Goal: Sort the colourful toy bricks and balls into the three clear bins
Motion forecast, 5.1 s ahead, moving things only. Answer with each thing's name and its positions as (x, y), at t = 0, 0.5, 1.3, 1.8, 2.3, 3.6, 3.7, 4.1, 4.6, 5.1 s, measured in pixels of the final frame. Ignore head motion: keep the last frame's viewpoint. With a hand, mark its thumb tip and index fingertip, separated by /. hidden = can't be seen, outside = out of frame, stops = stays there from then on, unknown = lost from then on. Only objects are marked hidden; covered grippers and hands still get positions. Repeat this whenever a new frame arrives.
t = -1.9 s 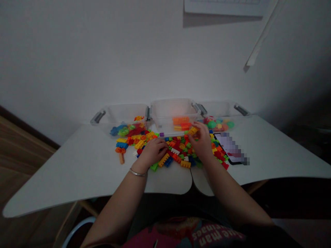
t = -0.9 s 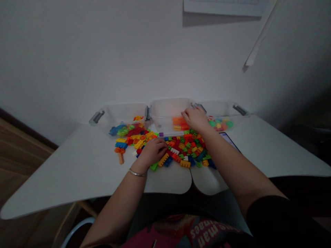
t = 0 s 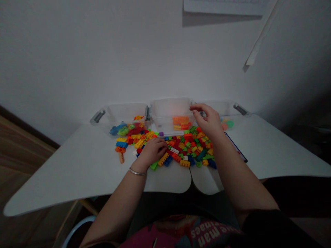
round yellow toy piece: hidden hidden hidden hidden (171, 147) (160, 137) (159, 135) (130, 113) (127, 120) (124, 128)
left hand: (166, 148)/(168, 149) (166, 148)/(168, 148) (167, 148)/(168, 149) (166, 148)/(168, 149) (167, 148)/(167, 145) (161, 138)/(158, 135) (160, 137)/(156, 133) (130, 116)/(129, 110) (132, 121)/(132, 124) (148, 133)/(147, 130)
right hand: (194, 111)/(189, 109) (187, 142)/(186, 141) (182, 141)/(182, 142) (185, 137)/(184, 138) (175, 147)/(175, 146) (175, 157)/(176, 153) (176, 157)/(176, 153) (177, 157)/(176, 154) (179, 155)/(177, 154) (179, 156)/(177, 155)

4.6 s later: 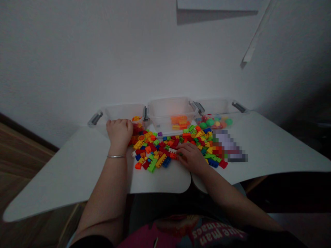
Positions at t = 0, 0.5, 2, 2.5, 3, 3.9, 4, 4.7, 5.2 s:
round yellow toy piece: (124, 122) (121, 129) (121, 129) (121, 129) (121, 129) (121, 129) hidden hidden hidden
yellow ring-shaped toy piece: hidden hidden (174, 151) (176, 150) (177, 148) (151, 130) (129, 125) hidden hidden
left hand: (129, 122)/(129, 125) (146, 134)/(145, 131) (175, 157)/(171, 153) (168, 151)/(169, 150) (169, 150)/(173, 146) (149, 133)/(147, 131) (127, 128)/(122, 127) (135, 127)/(131, 121) (138, 136)/(137, 123)
right hand: (178, 155)/(176, 154) (178, 156)/(175, 155) (173, 155)/(173, 148) (176, 154)/(174, 146) (176, 152)/(175, 143) (178, 153)/(176, 149) (178, 153)/(176, 151) (179, 153)/(176, 154) (179, 153)/(176, 154)

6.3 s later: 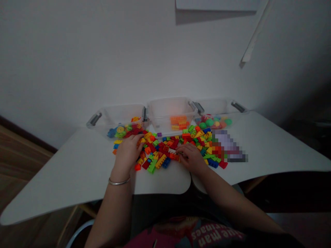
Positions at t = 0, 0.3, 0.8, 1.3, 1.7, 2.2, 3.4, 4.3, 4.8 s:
long yellow brick: hidden hidden (171, 149) (190, 120) (184, 113) (179, 125) stops
left hand: (143, 142)/(143, 135) (165, 149)/(168, 138) (171, 151)/(174, 139) (165, 146)/(166, 144) (167, 148)/(169, 147) stops
right hand: (180, 154)/(176, 154) (179, 153)/(176, 146) (177, 156)/(174, 151) (193, 125)/(189, 119) (187, 112)/(182, 112) (186, 113)/(183, 113) (187, 142)/(187, 134) (184, 139)/(183, 136) (184, 138)/(183, 137)

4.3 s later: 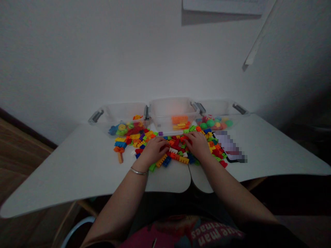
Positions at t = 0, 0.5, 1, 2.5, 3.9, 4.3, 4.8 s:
bright orange brick: (185, 137) (186, 137) (192, 105) (182, 121) stops
small amber toy piece: hidden hidden hidden hidden (184, 145) (174, 148) (159, 134)
left hand: (168, 148)/(170, 147) (168, 148)/(170, 147) (168, 148)/(170, 147) (168, 148)/(170, 147) (168, 147)/(171, 144) (172, 150)/(173, 148) (157, 135)/(156, 133)
right hand: (185, 139)/(184, 136) (185, 138)/(185, 137) (193, 108)/(192, 104) (195, 130)/(193, 129) (181, 145)/(181, 146) (176, 151)/(174, 151) (173, 157)/(170, 152)

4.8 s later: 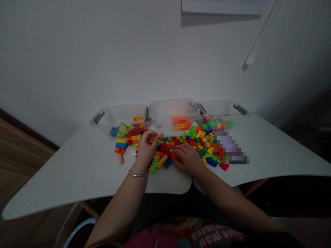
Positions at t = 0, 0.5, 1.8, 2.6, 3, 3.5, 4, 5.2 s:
small amber toy piece: (159, 136) (125, 119) hidden hidden hidden hidden hidden hidden
small orange brick: hidden hidden hidden hidden (170, 149) (170, 149) (191, 107) hidden
left hand: (158, 136)/(156, 135) (125, 121)/(125, 119) (167, 149)/(170, 145) (167, 150)/(167, 144) (169, 152)/(169, 146) (168, 151)/(167, 150) (164, 147)/(165, 146) (164, 147)/(165, 147)
right hand: (174, 158)/(171, 153) (174, 157)/(172, 154) (174, 157)/(171, 153) (175, 155)/(172, 152) (174, 151)/(171, 146) (170, 152)/(169, 151) (192, 106)/(191, 105) (188, 116)/(183, 116)

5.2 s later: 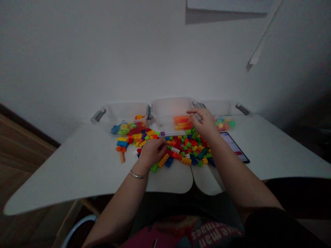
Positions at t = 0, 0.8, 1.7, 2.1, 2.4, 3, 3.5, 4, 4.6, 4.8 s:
white brick: (175, 149) (175, 149) (175, 149) (175, 149) (175, 149) (175, 149) (174, 147) (172, 147) (191, 111) (186, 122)
left hand: (166, 146)/(166, 145) (168, 149)/(170, 148) (170, 153)/(171, 149) (170, 153)/(171, 148) (170, 152)/(170, 149) (171, 152)/(172, 148) (170, 149)/(171, 144) (170, 150)/(171, 145) (164, 144)/(167, 137) (164, 144)/(166, 136)
right hand: (191, 115)/(186, 114) (178, 153)/(176, 149) (176, 153)/(174, 149) (176, 152)/(175, 149) (175, 152)/(180, 149) (175, 152)/(175, 148) (177, 149)/(176, 147) (173, 147)/(172, 144) (195, 111)/(191, 108) (192, 113)/(187, 114)

